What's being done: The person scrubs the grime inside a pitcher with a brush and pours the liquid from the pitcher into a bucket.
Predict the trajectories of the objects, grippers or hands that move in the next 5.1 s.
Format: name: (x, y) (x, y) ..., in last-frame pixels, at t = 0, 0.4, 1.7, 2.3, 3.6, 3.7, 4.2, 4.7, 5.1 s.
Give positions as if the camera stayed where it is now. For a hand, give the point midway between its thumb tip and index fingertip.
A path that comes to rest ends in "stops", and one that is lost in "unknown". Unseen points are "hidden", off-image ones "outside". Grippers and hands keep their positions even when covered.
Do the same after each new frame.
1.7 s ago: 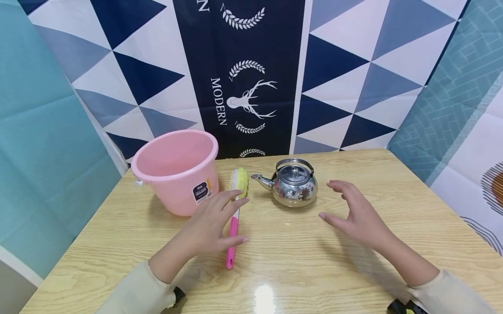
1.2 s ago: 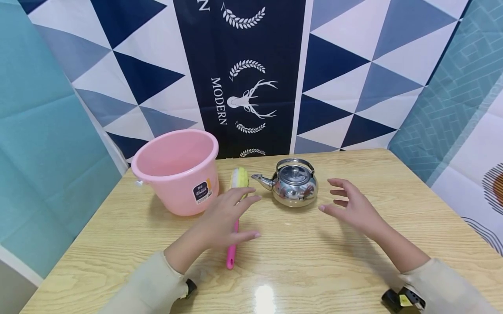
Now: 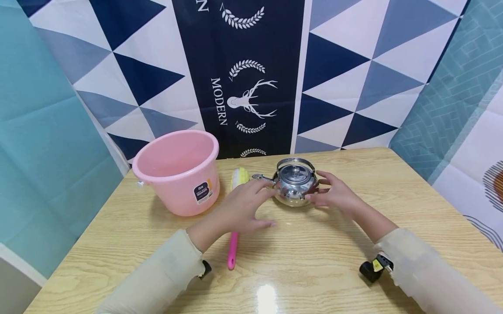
round steel teapot lid: (296, 174) (296, 174) (296, 174) (298, 175) (298, 172) (297, 172) (297, 174) (294, 187) (291, 204)
left hand: (285, 208) (290, 198) (306, 180) (309, 178) (304, 175) (303, 174) (302, 179) (296, 195) (295, 208)

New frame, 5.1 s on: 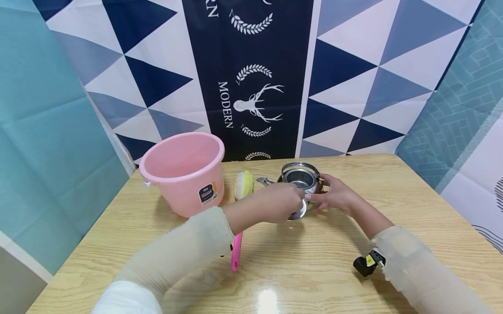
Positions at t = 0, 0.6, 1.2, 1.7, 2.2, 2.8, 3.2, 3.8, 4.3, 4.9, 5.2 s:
round steel teapot lid: (296, 208) (287, 227) (280, 233) stops
left hand: (300, 212) (290, 226) (284, 231) (284, 232) (288, 226) (304, 207) (307, 199) (307, 189) (310, 191) stops

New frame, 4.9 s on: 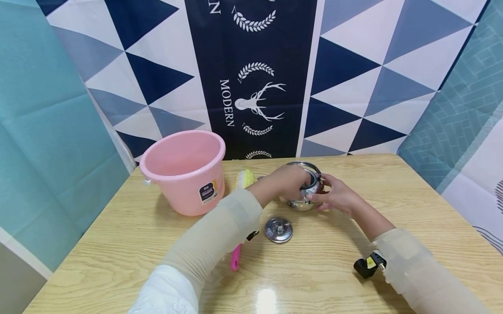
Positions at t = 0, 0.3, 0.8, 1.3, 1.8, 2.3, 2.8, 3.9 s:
perforated steel strainer basket: (307, 179) (306, 178) (307, 177) (307, 176) (306, 175) (306, 175) (303, 178) (300, 197)
left hand: (311, 194) (312, 192) (311, 191) (310, 184) (309, 181) (310, 183) (306, 186) (304, 209)

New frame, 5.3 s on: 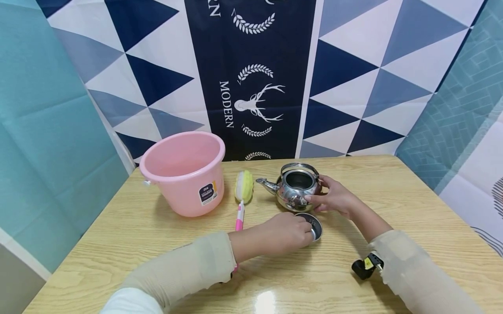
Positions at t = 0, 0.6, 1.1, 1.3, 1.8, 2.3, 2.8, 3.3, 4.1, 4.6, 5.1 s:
yellow sponge brush with pink handle: (240, 220) (240, 220) (240, 220) (240, 220) (240, 220) (240, 220) (238, 220) (230, 210) (237, 193) (244, 186) (248, 179)
left hand: (313, 240) (312, 240) (308, 238) (301, 230) (271, 216) (253, 216) (248, 226) (244, 214) (250, 197) (253, 190) (255, 185)

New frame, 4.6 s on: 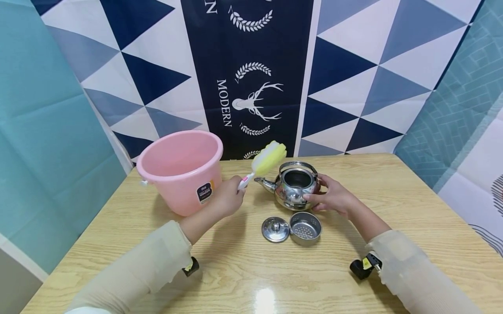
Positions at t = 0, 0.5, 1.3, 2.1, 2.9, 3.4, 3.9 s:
yellow sponge brush with pink handle: (242, 186) (247, 179) (261, 169) (271, 151) (283, 164) (277, 166) (277, 167)
left hand: (252, 190) (254, 184) (265, 172) (281, 153) (292, 170) (290, 172) (291, 179)

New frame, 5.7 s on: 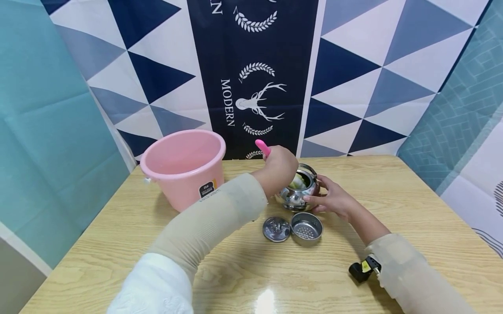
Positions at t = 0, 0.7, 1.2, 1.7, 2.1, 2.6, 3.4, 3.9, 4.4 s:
left hand: (289, 172) (299, 179) (298, 180) (294, 182) (302, 174) (300, 173) (299, 173) (302, 181) (294, 185)

